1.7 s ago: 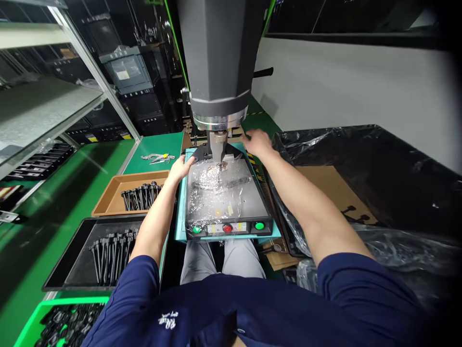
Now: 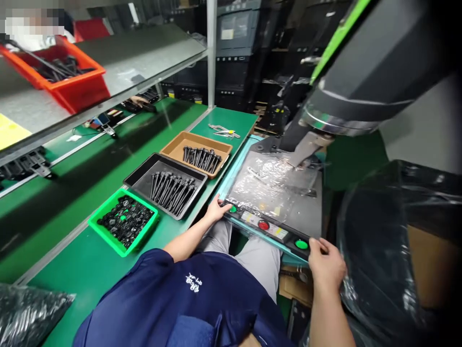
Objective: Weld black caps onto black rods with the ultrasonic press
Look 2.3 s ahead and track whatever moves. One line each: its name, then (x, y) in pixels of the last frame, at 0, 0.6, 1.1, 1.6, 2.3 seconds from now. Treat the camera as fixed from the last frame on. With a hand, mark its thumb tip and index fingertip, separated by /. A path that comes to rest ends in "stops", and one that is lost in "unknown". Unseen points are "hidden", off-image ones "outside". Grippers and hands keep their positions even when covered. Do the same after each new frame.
clear plastic film sheet: (273, 188) (258, 190) (259, 211) (256, 237) (252, 243)
left hand: (231, 206)/(221, 194) (228, 204)/(223, 193) (225, 216)/(225, 206) (230, 232)/(227, 223) (224, 229)/(225, 227)
right hand: (312, 239)/(318, 239) (254, 232)/(255, 235) (275, 265)/(272, 271) (313, 280)/(317, 284) (296, 160)/(295, 161)

